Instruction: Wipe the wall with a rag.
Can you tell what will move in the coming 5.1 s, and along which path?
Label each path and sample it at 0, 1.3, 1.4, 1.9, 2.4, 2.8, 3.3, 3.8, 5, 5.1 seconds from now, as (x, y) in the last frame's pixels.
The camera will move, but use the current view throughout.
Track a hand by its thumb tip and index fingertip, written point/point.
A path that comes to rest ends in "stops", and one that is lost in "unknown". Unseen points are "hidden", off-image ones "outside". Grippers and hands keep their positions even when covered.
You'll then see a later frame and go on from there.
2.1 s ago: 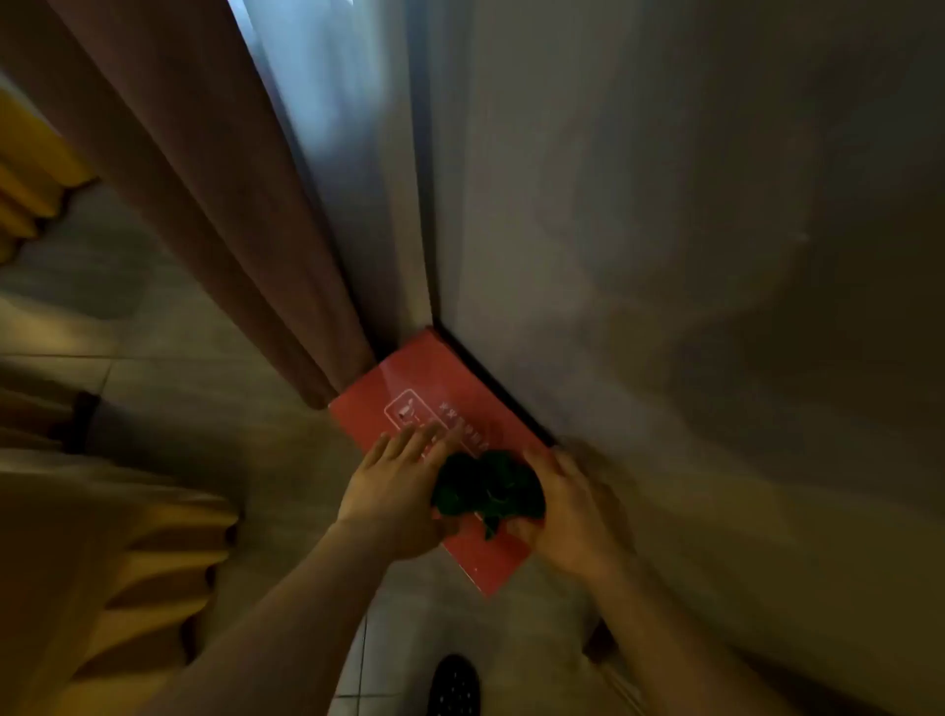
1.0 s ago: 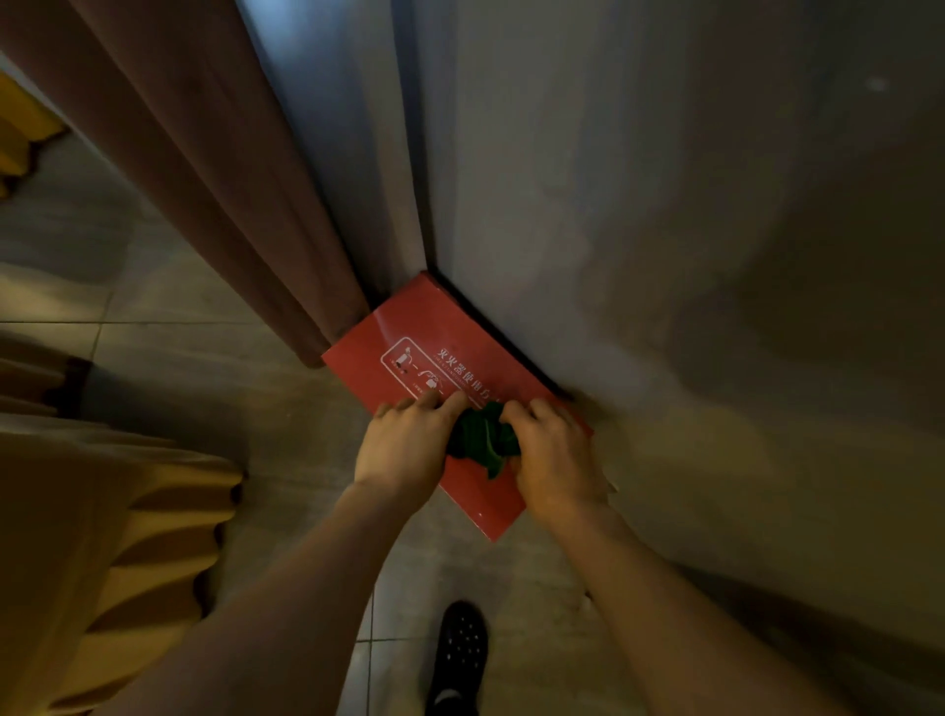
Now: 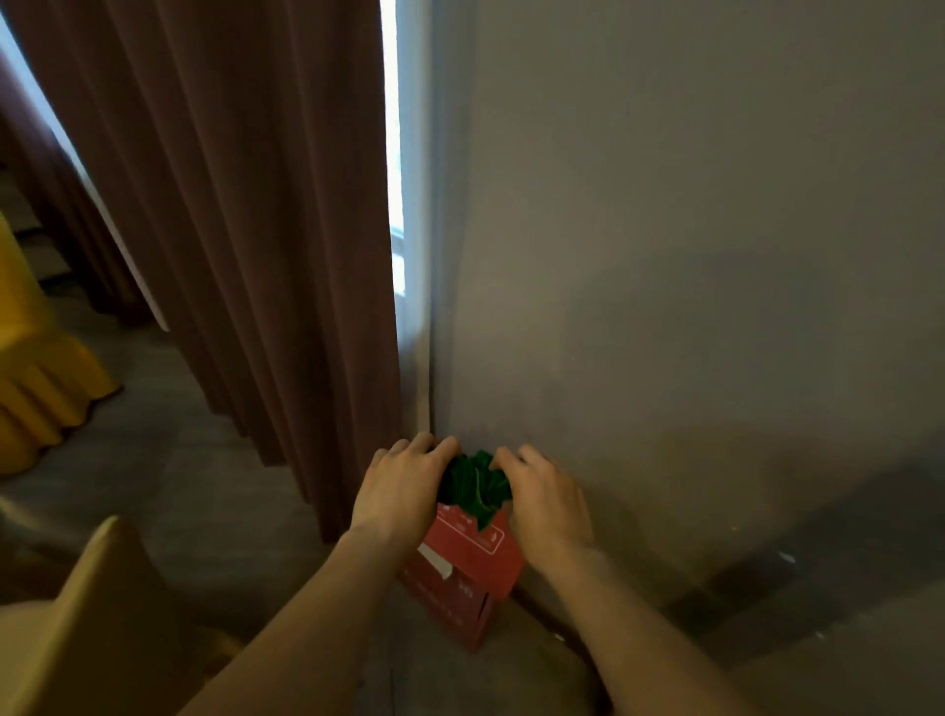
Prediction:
green rag: (474, 486) (886, 498) outside outside (870, 518) (797, 527) (740, 578) (658, 648) (547, 675) (547, 671)
left hand: (454, 486)/(461, 447) (784, 459)/(843, 421) (857, 481)/(924, 439) (915, 554)/outside (786, 474)/(839, 455) (724, 484)/(778, 468) (682, 546)/(721, 532) (620, 622)/(644, 612) (529, 663)/(545, 653) (531, 663)/(546, 652)
right hand: (504, 493)/(492, 462) outside outside outside (939, 560)/(925, 514) (857, 570)/(847, 521) (780, 622)/(773, 572) (678, 673)/(678, 647) (555, 689)/(557, 668) (556, 686)/(558, 665)

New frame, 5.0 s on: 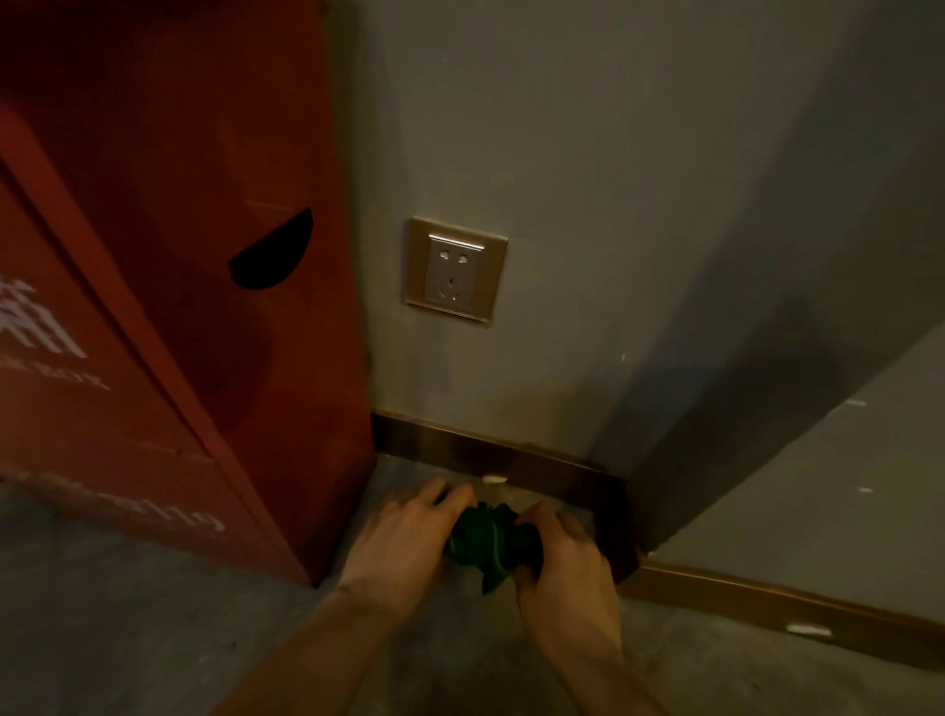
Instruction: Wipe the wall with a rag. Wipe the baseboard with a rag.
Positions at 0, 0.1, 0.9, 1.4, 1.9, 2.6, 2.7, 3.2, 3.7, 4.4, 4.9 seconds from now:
green rag: (493, 542) (491, 535) (505, 537) (524, 535) (473, 519) (447, 498) (449, 498) (482, 504) (520, 514) (538, 520) (532, 534)
left hand: (446, 538)/(473, 498) (451, 536)/(475, 496) (510, 574)/(505, 519) (485, 587)/(435, 489) (482, 585)/(436, 498) (485, 583)/(431, 495) (484, 582)/(431, 494) (486, 583)/(433, 495) (485, 584)/(434, 495) (485, 583)/(433, 497) (479, 587)/(433, 490)
right hand: (520, 561)/(512, 514) (521, 555)/(511, 510) (494, 554)/(506, 510) (521, 566)/(535, 503) (486, 553)/(465, 487) (457, 489)/(458, 478) (462, 491)/(463, 480) (496, 507)/(487, 489) (536, 517)/(529, 502) (564, 535)/(553, 512) (560, 543)/(551, 514)

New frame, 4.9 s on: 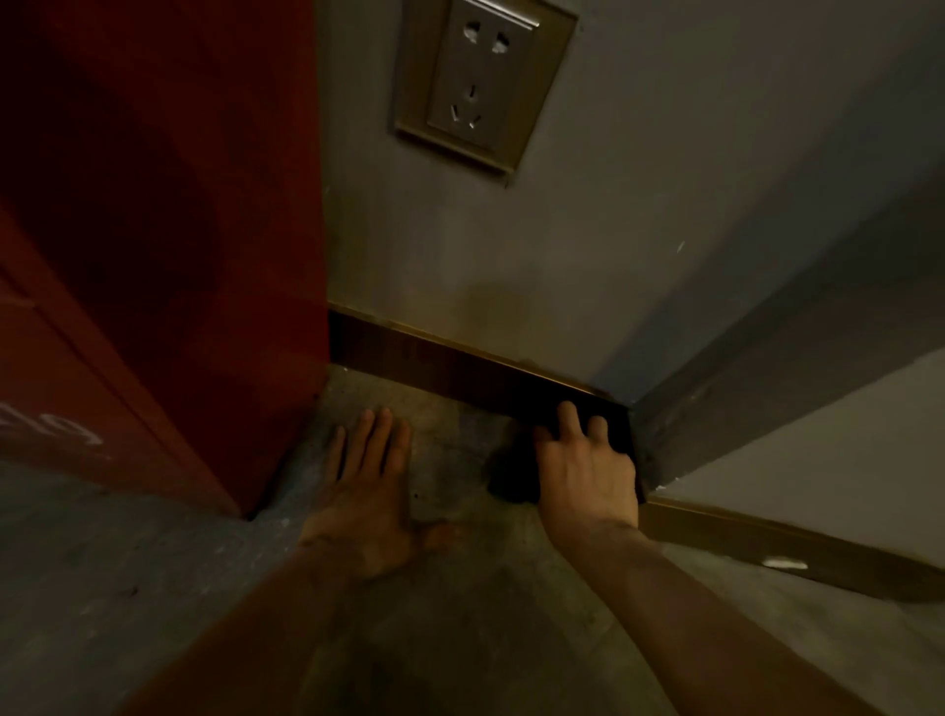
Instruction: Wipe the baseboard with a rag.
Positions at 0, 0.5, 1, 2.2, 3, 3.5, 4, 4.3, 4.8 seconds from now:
green rag: (520, 465) (465, 505) (466, 528) (605, 559) (915, 695) outside (843, 658) (847, 658) (816, 637)
left hand: (462, 523)/(402, 411) (491, 547)/(465, 433) (440, 527)/(464, 465) (579, 552)/(608, 495) (891, 685)/(902, 602) outside (813, 674)/(815, 621) (824, 670)/(822, 620) (851, 715)/(739, 565)
right hand: (553, 476)/(543, 443) (487, 520)/(486, 447) (483, 539)/(474, 469) (631, 575)/(644, 515) (924, 715)/(939, 629) outside (849, 662)/(872, 609) (823, 674)/(829, 598) (839, 682)/(824, 599)

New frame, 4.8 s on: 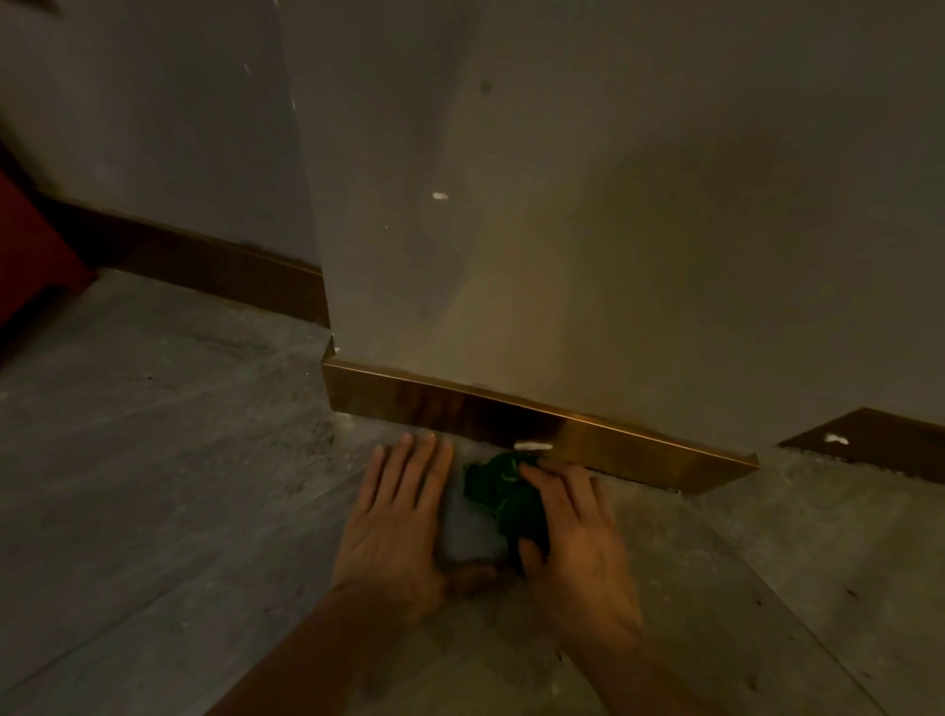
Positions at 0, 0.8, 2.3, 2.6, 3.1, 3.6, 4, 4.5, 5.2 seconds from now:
green rag: (506, 499) (486, 441) (605, 475) (611, 478) (477, 457) (544, 477) (600, 496) (662, 521) (671, 539)
left hand: (508, 565)/(447, 433) (499, 564)/(441, 452) (498, 564)/(446, 446) (496, 565)/(445, 448) (496, 562)/(441, 453) (498, 565)/(443, 449) (494, 566)/(445, 449) (504, 566)/(448, 445) (647, 588)/(659, 451)
right hand: (524, 542)/(519, 462) (481, 477)/(479, 459) (627, 514)/(611, 485) (633, 534)/(619, 491) (499, 484)/(489, 458) (570, 487)/(557, 469) (619, 525)/(607, 482) (654, 525)/(665, 482) (696, 515)/(705, 473)

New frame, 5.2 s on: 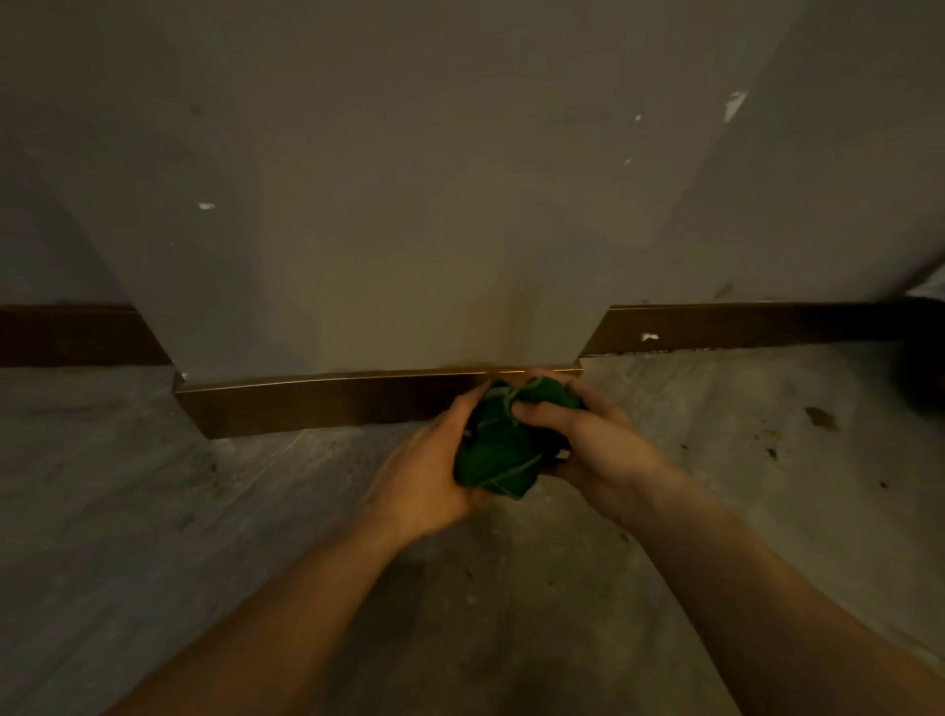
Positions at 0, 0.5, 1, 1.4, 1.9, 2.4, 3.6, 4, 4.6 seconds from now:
green rag: (511, 438) (547, 440) (590, 380) (583, 355) (722, 344) (694, 375) (622, 356) (619, 356) (657, 354)
left hand: (509, 486)/(490, 376) (502, 430)/(536, 394) (535, 369)/(571, 346) (530, 345)/(556, 320) (676, 340)/(696, 316) (671, 374)/(691, 350) (680, 411)/(602, 365) (683, 413)/(601, 364) (682, 411)/(606, 357)
right hand: (514, 411)/(522, 379) (551, 476)/(557, 409) (597, 410)/(609, 348) (595, 382)/(594, 319) (721, 380)/(736, 326) (695, 400)/(681, 342) (644, 372)/(626, 346) (646, 369)/(629, 344) (683, 368)/(672, 344)

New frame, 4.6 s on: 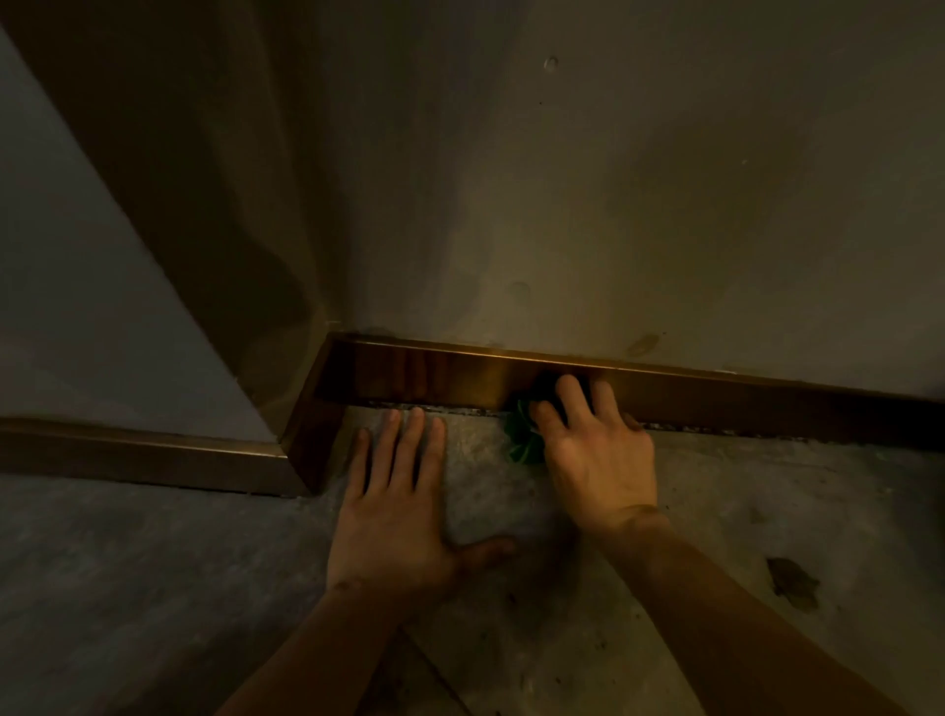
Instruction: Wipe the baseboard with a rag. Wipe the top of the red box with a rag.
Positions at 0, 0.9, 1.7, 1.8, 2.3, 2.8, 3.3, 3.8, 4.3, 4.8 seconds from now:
green rag: (529, 425) (618, 437) (681, 455) (673, 458) (621, 467) (570, 614) (516, 603) (455, 581) hidden hidden
left hand: (515, 538)/(438, 418) (512, 540)/(440, 416) (521, 540)/(444, 414) (521, 544)/(455, 423) (555, 561)/(517, 413) (535, 610)/(568, 486) (458, 582)/(494, 542) (390, 572)/(436, 513) unknown
right hand: (565, 455)/(553, 414) (645, 460)/(647, 420) (687, 490)/(710, 444) (682, 492)/(706, 447) (632, 476)/(654, 426) (554, 630)/(600, 532) (530, 650)/(534, 559) (492, 624)/(476, 536) unknown

